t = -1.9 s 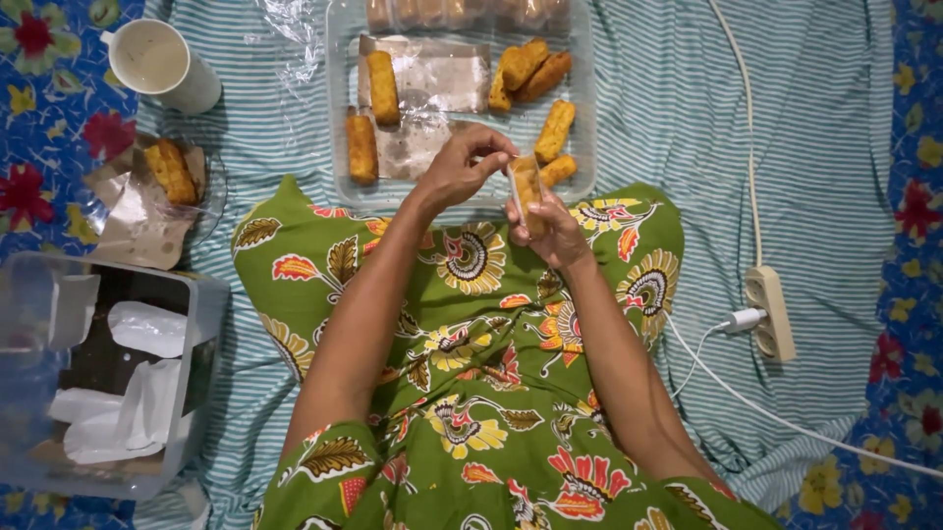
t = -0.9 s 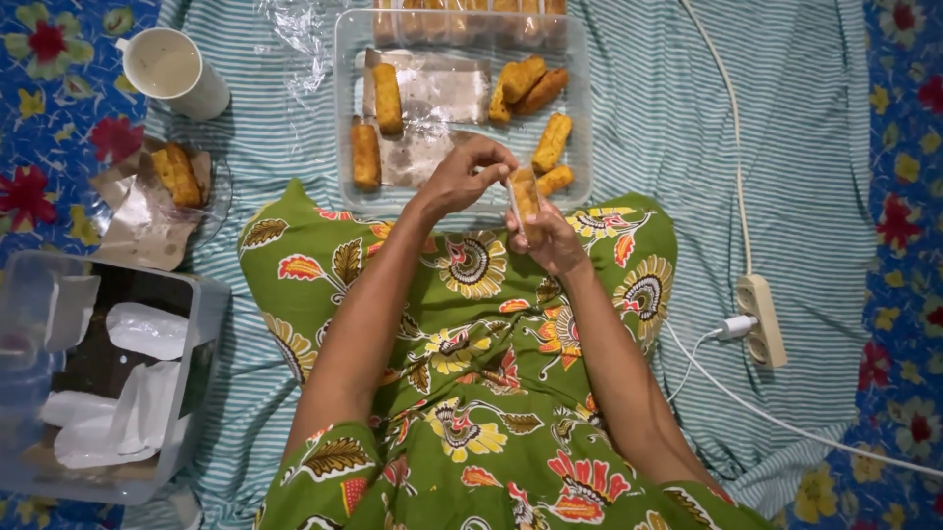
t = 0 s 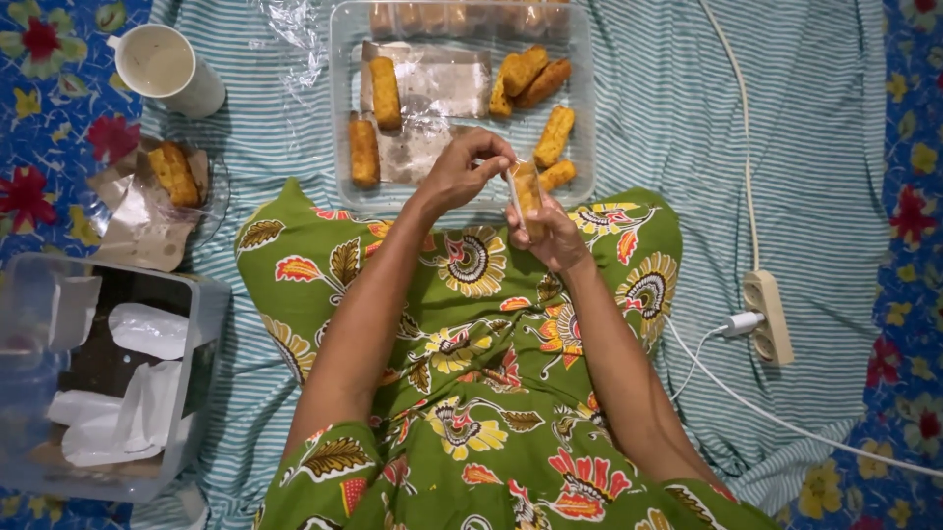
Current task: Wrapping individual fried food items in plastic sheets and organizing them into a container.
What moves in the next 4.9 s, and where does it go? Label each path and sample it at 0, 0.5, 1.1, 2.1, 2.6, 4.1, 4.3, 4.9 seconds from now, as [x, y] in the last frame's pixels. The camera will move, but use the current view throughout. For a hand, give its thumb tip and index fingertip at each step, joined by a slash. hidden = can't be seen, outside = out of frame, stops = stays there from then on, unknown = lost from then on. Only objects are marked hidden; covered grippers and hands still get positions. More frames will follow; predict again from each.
plastic-wrapped fried snack roll: [528, 197] [530, 197] [526, 197] [516, 210] [504, 215] [507, 214] stops
left hand: [508, 158]/[512, 154] [518, 168]/[512, 143] [518, 166]/[512, 157] [524, 171]/[513, 148] [512, 173]/[510, 153] [508, 176]/[510, 149] [489, 149]/[497, 130] [490, 150]/[498, 145]
right hand: [527, 212]/[511, 177] [532, 204]/[516, 179] [527, 204]/[512, 180] [517, 210]/[501, 182] [509, 221]/[493, 196] [516, 207]/[498, 187] [520, 203]/[498, 183] [523, 203]/[500, 179]

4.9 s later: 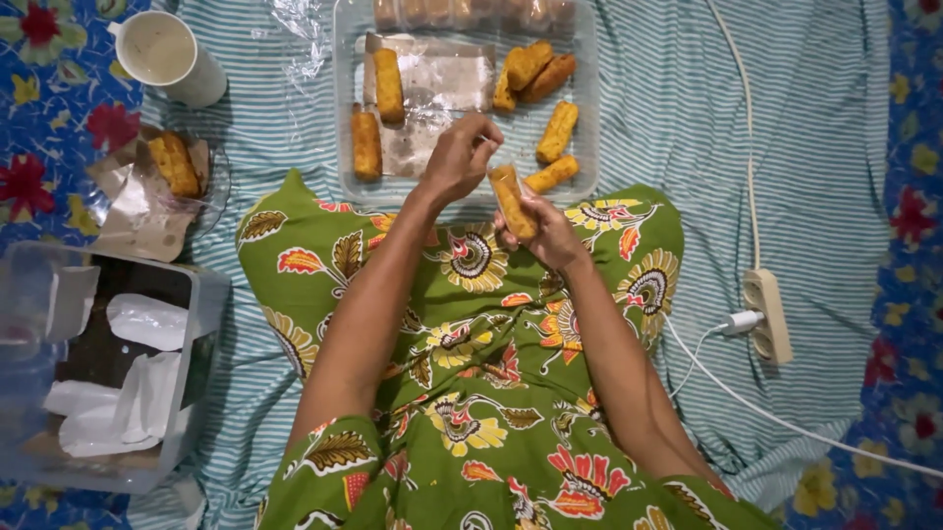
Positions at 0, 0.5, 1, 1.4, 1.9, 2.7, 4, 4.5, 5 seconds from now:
plastic-wrapped fried snack roll: [511, 203] [511, 203] [532, 189] [540, 189] [550, 189] [564, 209] [551, 232] [531, 229] [511, 229]
left hand: [493, 144]/[501, 139] [496, 147]/[503, 141] [483, 155]/[479, 135] [480, 177]/[486, 170] [489, 218]/[492, 189] [498, 242]/[500, 231] [476, 253]/[480, 242] [472, 240]/[469, 224] [490, 226]/[492, 217]
right hand: [524, 197]/[502, 174] [524, 196]/[501, 175] [543, 186]/[520, 177] [555, 184]/[525, 183] [568, 180]/[531, 188] [582, 208]/[553, 208] [568, 228]/[540, 231] [546, 223]/[520, 225] [530, 220]/[498, 226]

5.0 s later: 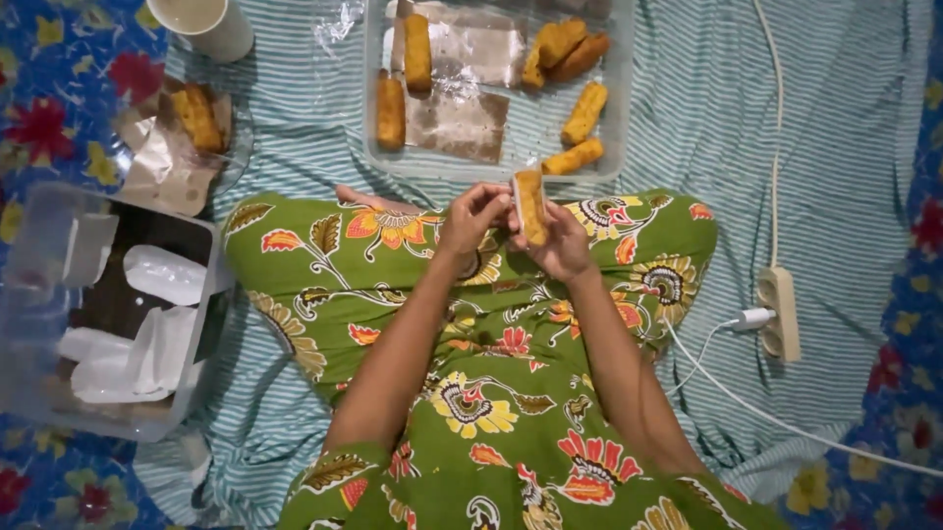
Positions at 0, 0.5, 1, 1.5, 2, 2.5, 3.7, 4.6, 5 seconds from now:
left hand: [509, 201]/[512, 192] [523, 206]/[514, 198] [508, 193]/[503, 199] [503, 195]/[493, 199] [511, 201]/[488, 181] stops
right hand: [550, 197]/[517, 203] [550, 193]/[513, 199] [542, 202]/[508, 206] [537, 205]/[502, 208] [537, 203]/[499, 212] [547, 199]/[506, 193] [551, 201]/[508, 203] stops

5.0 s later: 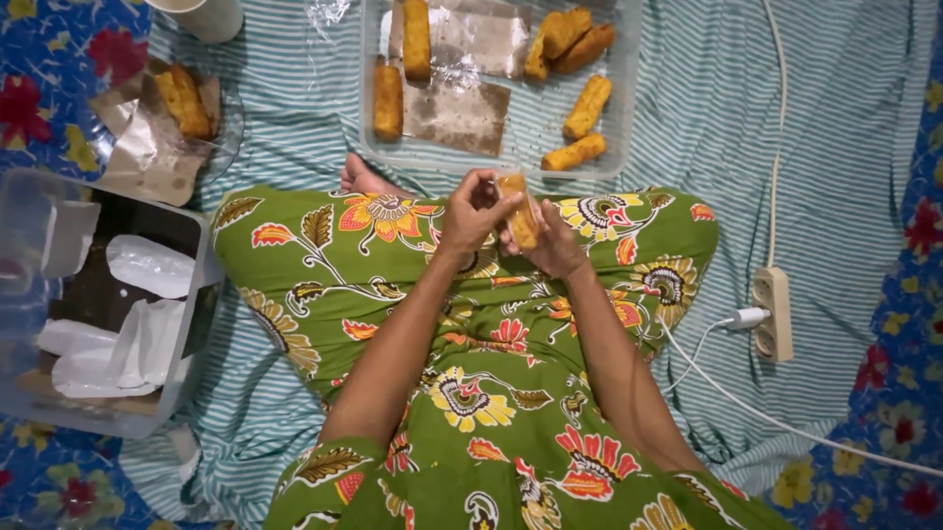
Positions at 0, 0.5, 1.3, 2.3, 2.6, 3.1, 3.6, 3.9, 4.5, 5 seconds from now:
plastic-wrapped fried snack roll: [517, 209] [558, 158] [516, 166] [512, 157] [520, 59] outside outside outside outside outside
left hand: [514, 197]/[498, 174] [497, 179]/[499, 176] [504, 199]/[492, 169] [496, 184]/[489, 162] [400, 103]/[402, 94] [415, 104]/[421, 91] [422, 108]/[427, 94] stops
right hand: [549, 199]/[503, 196] [589, 150]/[545, 139] [528, 167]/[522, 139] [502, 175]/[512, 155] [508, 81]/[520, 63] outside outside outside outside outside

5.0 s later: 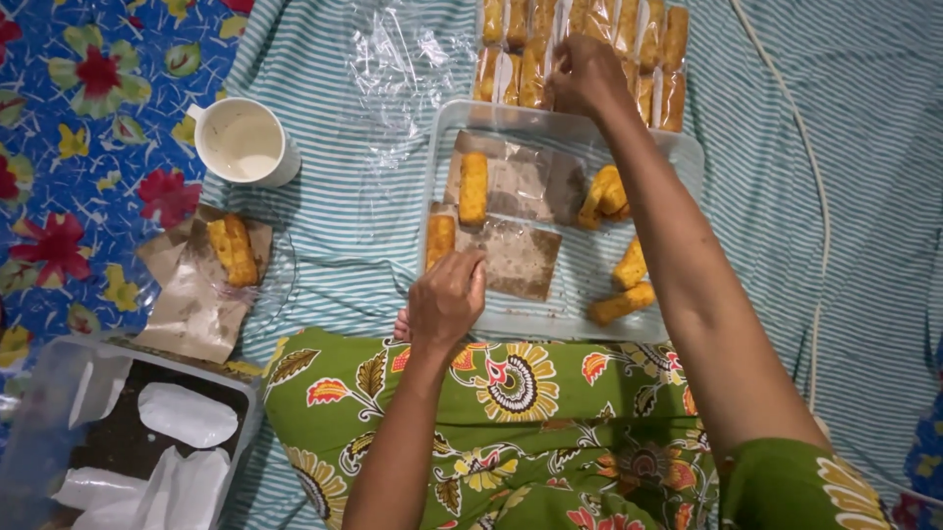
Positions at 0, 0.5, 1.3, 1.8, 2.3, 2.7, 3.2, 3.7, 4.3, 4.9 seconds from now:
plastic-wrapped fried snack roll: [566, 68] [565, 70] [588, 89] [588, 89] [565, 69] [561, 69] [569, 82] [553, 205] [547, 268] [570, 287]
left hand: [478, 267]/[482, 255] [478, 267]/[483, 253] [487, 270]/[464, 224] [420, 279]/[491, 243] [449, 270]/[486, 244] [456, 272]/[488, 246] [476, 272]/[493, 245] [502, 269]/[495, 249] [507, 303]/[507, 306] [520, 318]/[516, 314]
right hand: [556, 79]/[556, 65] [543, 82]/[545, 65] [504, 288]/[526, 234] [545, 139]/[553, 116] [536, 79]/[560, 89] [532, 93]/[544, 96] [562, 85]/[563, 105] [541, 203]/[550, 198] [541, 254]/[545, 244] [538, 293]/[573, 255]

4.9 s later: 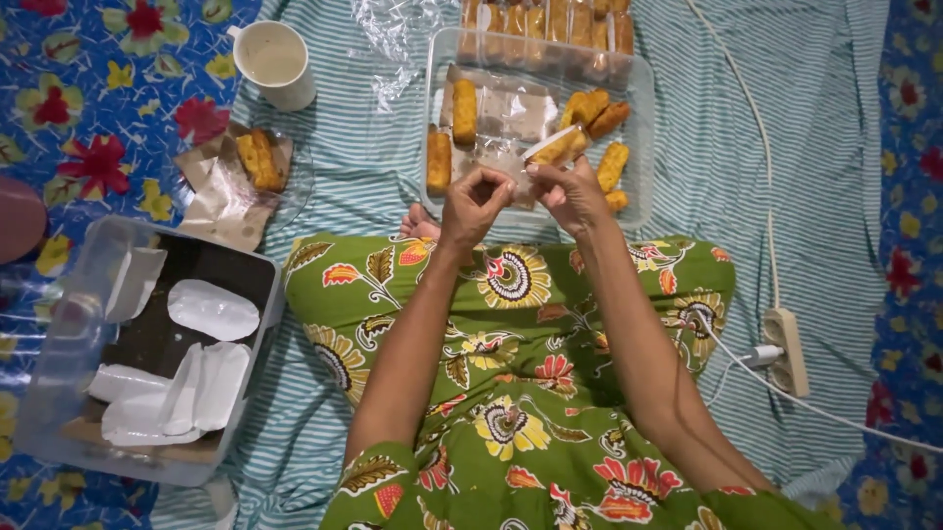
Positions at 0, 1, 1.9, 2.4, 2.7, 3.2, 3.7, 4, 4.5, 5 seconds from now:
plastic-wrapped fried snack roll: [554, 149] [555, 155] [551, 158] [549, 165] [547, 169] [546, 177] [540, 171] [532, 177] [534, 187] [531, 187]
left hand: [514, 182]/[511, 181] [524, 187]/[521, 180] [517, 183]/[514, 168] [516, 189]/[519, 180] [521, 189]/[519, 182] [522, 199]/[516, 193] [533, 204]/[521, 176] [524, 197]/[513, 172] [524, 205]/[514, 179] [516, 190]/[505, 169]
right hand: [527, 167]/[555, 143] [526, 173]/[558, 151] [529, 198]/[557, 146] [552, 167]/[547, 153] [545, 169]/[543, 150] [541, 182]/[552, 159] [527, 180]/[548, 145] [530, 190]/[545, 141] [528, 207]/[545, 151] [527, 212]/[540, 155]

